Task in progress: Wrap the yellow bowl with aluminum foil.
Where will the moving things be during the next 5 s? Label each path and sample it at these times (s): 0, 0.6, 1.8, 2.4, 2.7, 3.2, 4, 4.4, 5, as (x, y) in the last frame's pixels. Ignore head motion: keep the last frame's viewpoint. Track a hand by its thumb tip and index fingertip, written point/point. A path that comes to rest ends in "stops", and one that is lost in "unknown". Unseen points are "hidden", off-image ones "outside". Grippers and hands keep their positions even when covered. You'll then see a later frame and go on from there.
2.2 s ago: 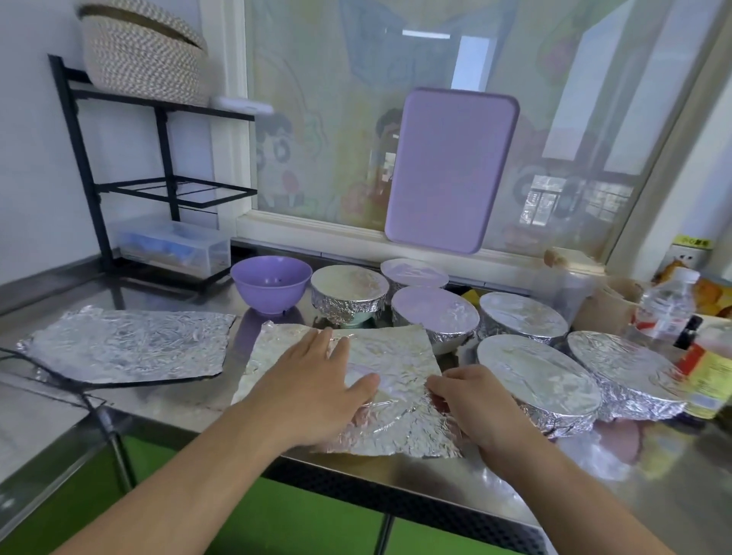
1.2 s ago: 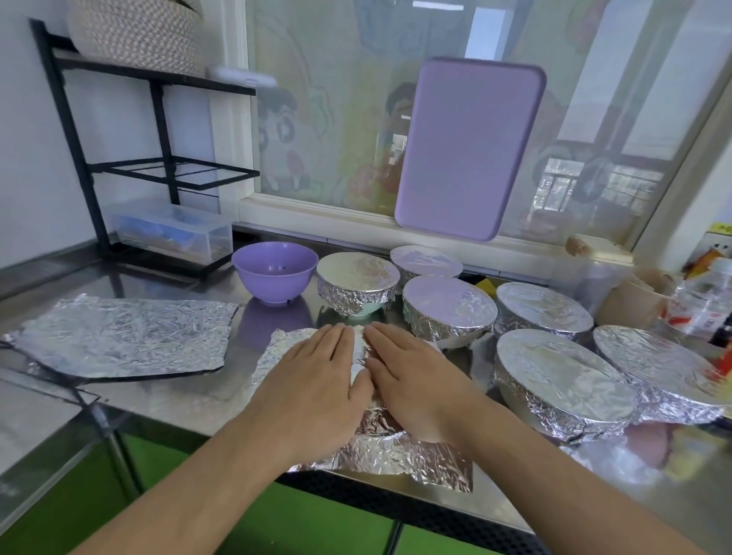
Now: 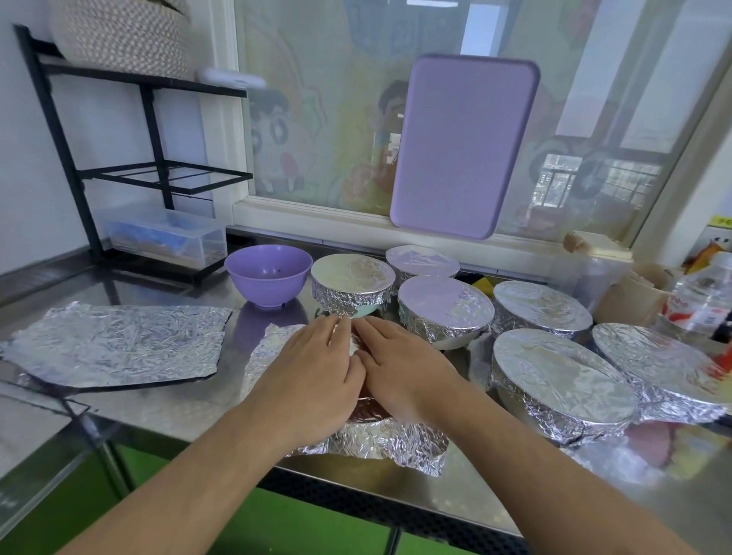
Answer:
left hand: (356, 350)/(346, 315) (369, 351)/(340, 314) (378, 331)/(357, 321) (377, 344)/(349, 337) (368, 343)/(355, 331) (368, 342)/(351, 321) (355, 358)/(337, 345) (359, 339)/(342, 311) (328, 334)/(315, 309)
right hand: (361, 349)/(356, 330) (377, 369)/(380, 326) (374, 369)/(373, 347) (379, 360)/(378, 364) (368, 341)/(359, 317) (381, 359)/(383, 354) (371, 351)/(375, 352) (376, 362)/(378, 355) (392, 368)/(394, 371)

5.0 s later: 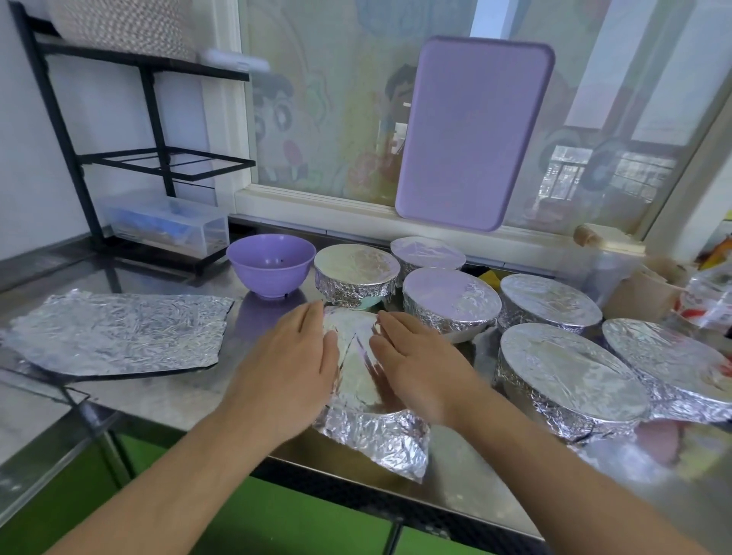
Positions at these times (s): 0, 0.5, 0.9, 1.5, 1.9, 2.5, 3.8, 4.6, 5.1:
aluminum foil sheet: (361, 375) (365, 374) (367, 365) (364, 366) (359, 364) (353, 359) (350, 358) (344, 362) (342, 358)
left hand: (331, 325)/(318, 299) (388, 394)/(335, 304) (394, 435)/(321, 303) (377, 438)/(335, 306) (341, 435)/(300, 309) (383, 415)/(310, 308) (370, 427)/(300, 309) (368, 399)/(303, 307) (364, 420)/(293, 299)
right hand: (396, 361)/(398, 364) (369, 398)/(385, 314) (383, 426)/(399, 322) (375, 433)/(414, 313) (387, 403)/(401, 316) (391, 365)/(394, 300) (366, 425)/(394, 306) (362, 367)/(358, 313) (362, 404)/(371, 314)

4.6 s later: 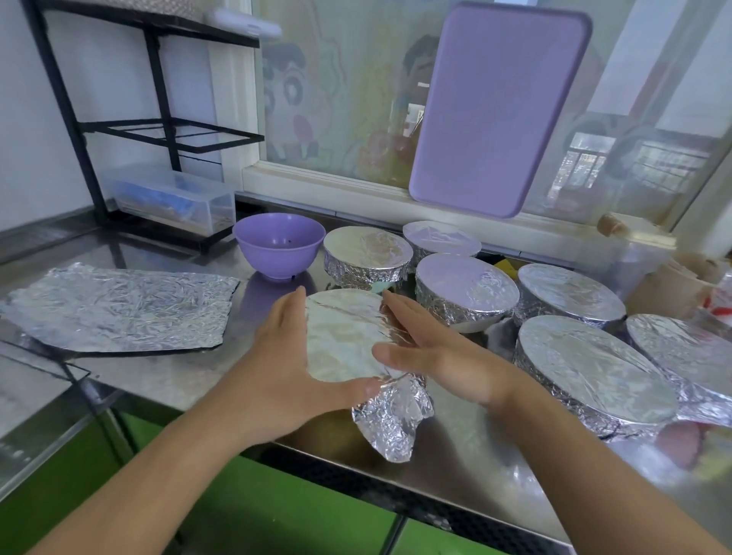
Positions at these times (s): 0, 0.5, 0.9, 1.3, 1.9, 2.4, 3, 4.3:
aluminum foil sheet: (355, 349) (353, 344) (347, 346) (342, 345) (344, 346) (341, 353) (343, 350) (339, 342)
left hand: (380, 389)/(312, 289) (375, 411)/(302, 281) (358, 406)/(299, 273) (342, 408)/(292, 288) (369, 403)/(306, 297) (388, 393)/(317, 287) (360, 415)/(308, 275) (366, 379)/(316, 278)
right hand: (374, 355)/(370, 298) (373, 394)/(384, 299) (363, 307)/(349, 290) (368, 328)/(382, 284) (366, 312)/(371, 281) (356, 303)/(345, 285) (374, 298)/(363, 304) (364, 287)/(358, 283)

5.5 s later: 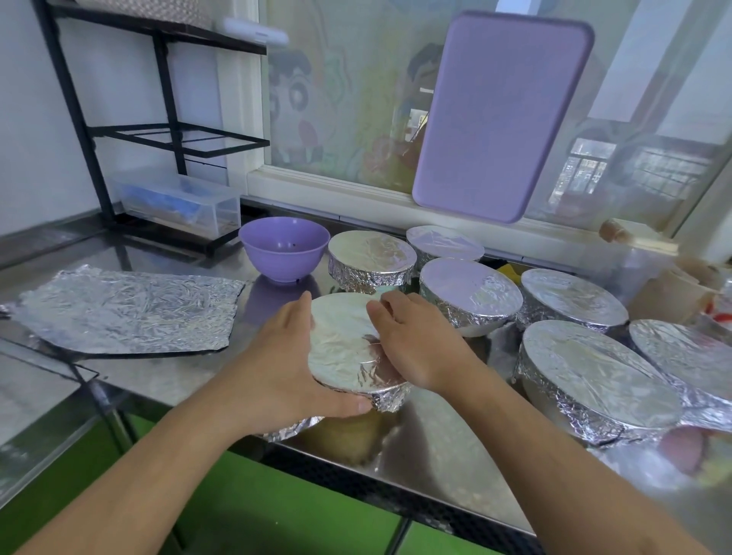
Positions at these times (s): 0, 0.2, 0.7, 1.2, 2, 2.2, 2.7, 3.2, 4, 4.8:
aluminum foil sheet: (347, 347) (350, 344) (356, 342) (363, 346) (361, 346) (361, 346) (360, 346) (361, 347) (364, 349) (358, 347)
left hand: (371, 407)/(309, 285) (354, 405)/(312, 290) (392, 347)/(332, 289) (419, 337)/(368, 279) (425, 353)/(367, 287) (425, 353)/(367, 286) (425, 353)/(367, 285) (424, 351)/(368, 285) (426, 351)/(366, 285) (407, 377)/(340, 273)
right hand: (372, 301)/(376, 317) (384, 299)/(390, 316) (390, 293)/(371, 300) (366, 406)/(404, 391) (389, 395)/(398, 411) (391, 398)/(398, 414) (391, 391)/(406, 404) (382, 392)/(392, 403) (426, 434)/(393, 368) (381, 297)/(372, 310)

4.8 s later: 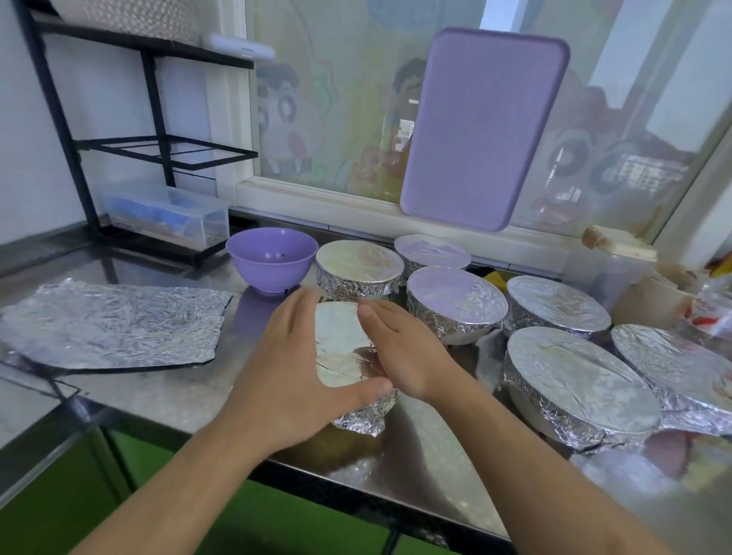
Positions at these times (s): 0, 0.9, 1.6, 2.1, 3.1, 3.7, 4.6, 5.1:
aluminum foil sheet: (343, 357) (331, 353) (327, 357) (326, 357) (327, 358) (327, 356) (331, 355) (333, 354)
left hand: (390, 387)/(324, 284) (376, 418)/(286, 304) (283, 383)/(297, 365) (279, 380)/(267, 387) (272, 382)/(274, 376) (290, 363)/(296, 378) (284, 316)/(278, 296) (286, 315)/(302, 317)
right hand: (366, 307)/(358, 320) (322, 320)/(345, 290) (315, 327)/(341, 289) (318, 327)/(343, 288) (315, 332)/(342, 294) (313, 331)/(342, 295) (316, 327)/(344, 289) (317, 325)/(344, 288)

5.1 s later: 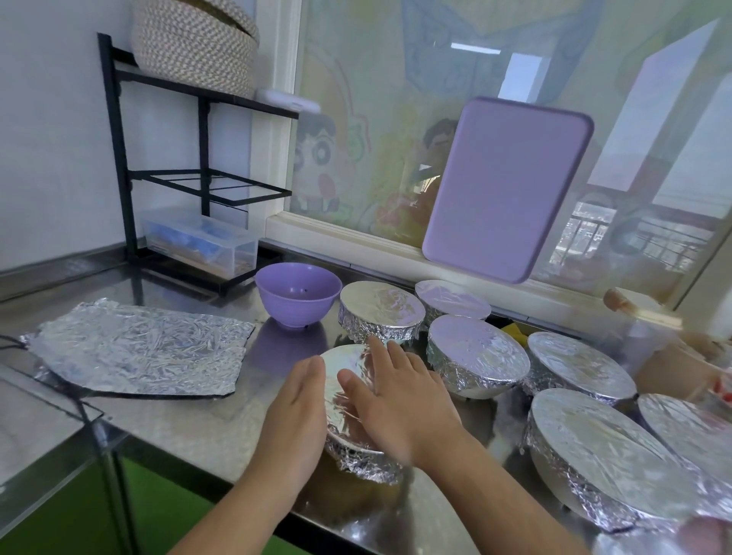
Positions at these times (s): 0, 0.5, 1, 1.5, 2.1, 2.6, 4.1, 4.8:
aluminum foil sheet: (357, 402) (369, 409) (375, 407) (371, 405) (379, 405) (378, 403) stops
left hand: (315, 358)/(332, 362) (329, 359)/(310, 345) (336, 363)/(317, 339) (337, 366)/(322, 354) (365, 381)/(318, 350) (360, 378)/(313, 348) (393, 492)/(351, 375) (370, 494)/(345, 369)
right hand: (344, 371)/(370, 333) (379, 346)/(385, 355) (412, 340)/(420, 386) (415, 338)/(397, 381) (427, 354)/(398, 371) (423, 341)/(405, 367) (448, 353)/(398, 359) (444, 358)/(395, 365)

